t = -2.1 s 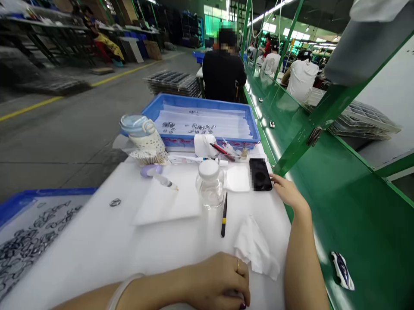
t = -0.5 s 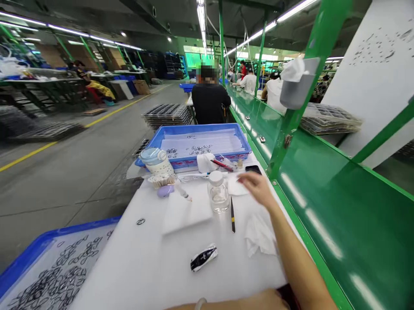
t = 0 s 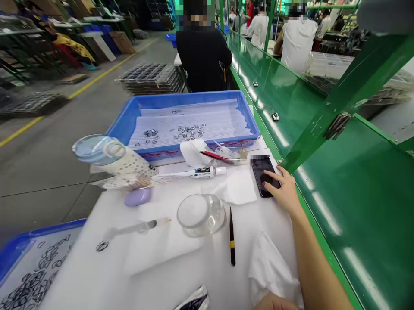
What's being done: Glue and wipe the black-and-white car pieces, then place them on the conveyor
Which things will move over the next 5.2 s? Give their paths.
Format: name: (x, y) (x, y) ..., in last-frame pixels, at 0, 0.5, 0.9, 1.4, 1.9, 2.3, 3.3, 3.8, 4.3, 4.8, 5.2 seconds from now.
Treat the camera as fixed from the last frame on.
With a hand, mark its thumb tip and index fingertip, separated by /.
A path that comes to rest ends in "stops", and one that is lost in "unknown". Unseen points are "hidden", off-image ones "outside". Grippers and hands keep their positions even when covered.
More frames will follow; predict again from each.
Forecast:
black-and-white toy car: (193, 301) (193, 301) (193, 301) (193, 301) (193, 301) (196, 298) outside outside stops
clear glue syringe: (137, 228) (137, 228) (137, 228) (137, 228) (137, 228) (137, 228) outside outside outside outside outside
right hand: (265, 184)/(265, 173) (266, 193)/(273, 167) (275, 184)/(266, 171) (279, 183)/(268, 171) (275, 182)/(273, 176) (176, 301)/(180, 241) unknown

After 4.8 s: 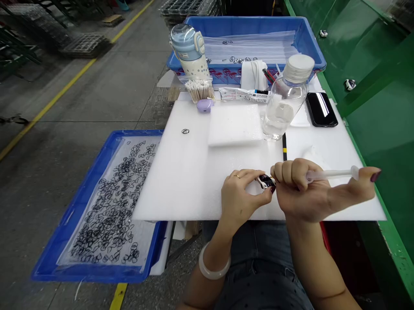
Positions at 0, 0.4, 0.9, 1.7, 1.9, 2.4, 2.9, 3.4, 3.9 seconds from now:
black-and-white toy car: (265, 182) (266, 182) (264, 191) (261, 190) (260, 190) (257, 189) (260, 185) (267, 187) (276, 189)
clear glue syringe: (317, 176) (312, 179) (237, 109) stops
white wiping cloth: (312, 154) (312, 154) (312, 154) (312, 154) (312, 154) (312, 154) (364, 162) (347, 161) (335, 173)
left hand: (266, 187)/(267, 175) (268, 188)/(267, 175) (262, 199)/(266, 179) (260, 196)/(266, 179) (260, 197)/(265, 179) (258, 196)/(262, 177) (257, 190)/(254, 167) (280, 162)/(274, 177) (271, 156)/(263, 170)
right hand: (368, 161)/(306, 190) (378, 165)/(306, 195) (264, 122)/(257, 114) (338, 103)/(320, 105) (345, 100)/(324, 102) (339, 108)/(329, 103) (298, 155)/(312, 154) (310, 149)/(306, 154) (288, 149)/(302, 159)

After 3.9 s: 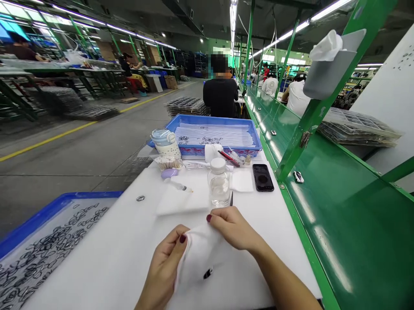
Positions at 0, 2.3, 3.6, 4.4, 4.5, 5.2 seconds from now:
white wiping cloth: (199, 254) (237, 162) (296, 235) (186, 272) (197, 276) (204, 268)
small black trim ring: hidden outside hidden hidden (181, 275) (180, 271)
left hand: (190, 231)/(191, 244) outside/(9, 269) unknown
right hand: (209, 222)/(221, 231) (231, 162)/(238, 153) (306, 227)/(294, 226) (187, 280)/(176, 277) (191, 281)/(183, 279) (198, 272)/(192, 270)

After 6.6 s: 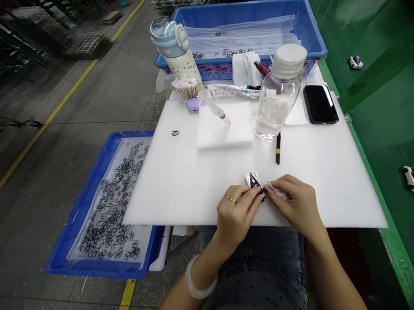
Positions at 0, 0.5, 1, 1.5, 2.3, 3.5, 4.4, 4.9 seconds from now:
black-and-white toy car: (255, 183) (256, 186) (255, 186) (255, 185) (257, 187) (258, 187) outside outside
black-and-white toy car: (408, 177) (408, 177) (408, 177) (408, 177) (408, 177) (408, 177) outside (223, 231)
white wiping cloth: (274, 186) (272, 186) (272, 187) (271, 186) (272, 187) (297, 155) stops
left hand: (259, 194)/(259, 188) (256, 193)/(255, 188) (255, 192)/(255, 185) (255, 191)/(255, 180) (254, 200)/(256, 179) (248, 199)/(247, 178) (243, 197)/(245, 191) (232, 211)/(232, 188)
right hand: (268, 188)/(267, 188) (265, 187)/(265, 187) (266, 187)/(265, 189) (265, 187)/(265, 188) (263, 188)/(266, 189) (268, 200)/(263, 191) outside (236, 192)/(227, 190)

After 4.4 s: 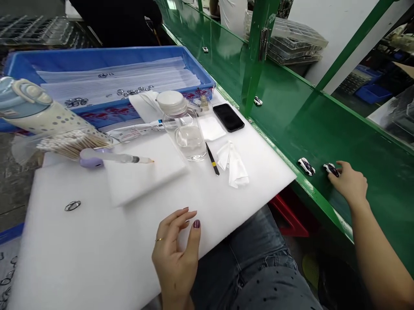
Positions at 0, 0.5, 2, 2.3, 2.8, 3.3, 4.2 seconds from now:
black-and-white toy car: (332, 171) (167, 255) (179, 231) (180, 229) (184, 226) (187, 225) (198, 229)
clear glue syringe: (120, 158) (120, 158) (200, 196) (202, 196) (204, 200) (205, 201) hidden
left hand: (196, 222)/(197, 215) (193, 242)/(178, 220) (203, 219)/(197, 212) (203, 220)/(197, 212) (203, 220)/(197, 212) (204, 220)/(196, 210) (208, 230)/(198, 212)
right hand: (328, 166)/(333, 160) (183, 222)/(173, 227) (207, 172)/(210, 209) (213, 168)/(210, 210) (218, 172)/(212, 212) (220, 173)/(213, 211) (84, 169)/(118, 171)

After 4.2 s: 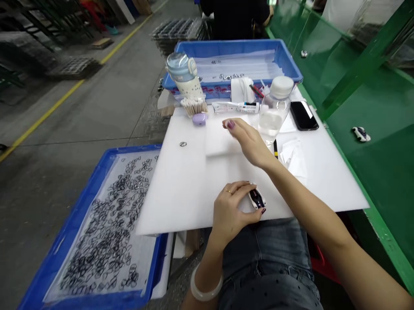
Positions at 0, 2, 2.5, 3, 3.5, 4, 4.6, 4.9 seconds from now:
black-and-white toy car: (257, 199) (251, 185) stops
white wiping cloth: (294, 158) (315, 182) (304, 180) (251, 193) (260, 201) (275, 197) (268, 185) (264, 185)
left hand: (258, 206)/(257, 187) (177, 200)/(185, 201) (249, 195)/(249, 189) (253, 196)/(250, 193) (252, 199)/(251, 195) (253, 199)/(252, 195) (255, 191)/(258, 186) (251, 191)/(251, 183)
right hand: (236, 118)/(234, 129) (332, 152)/(330, 169) (290, 180)/(299, 186) (260, 199)/(252, 195) (266, 205)/(257, 204) (278, 200)/(271, 198) (262, 184)/(260, 185) (261, 185)/(259, 186)

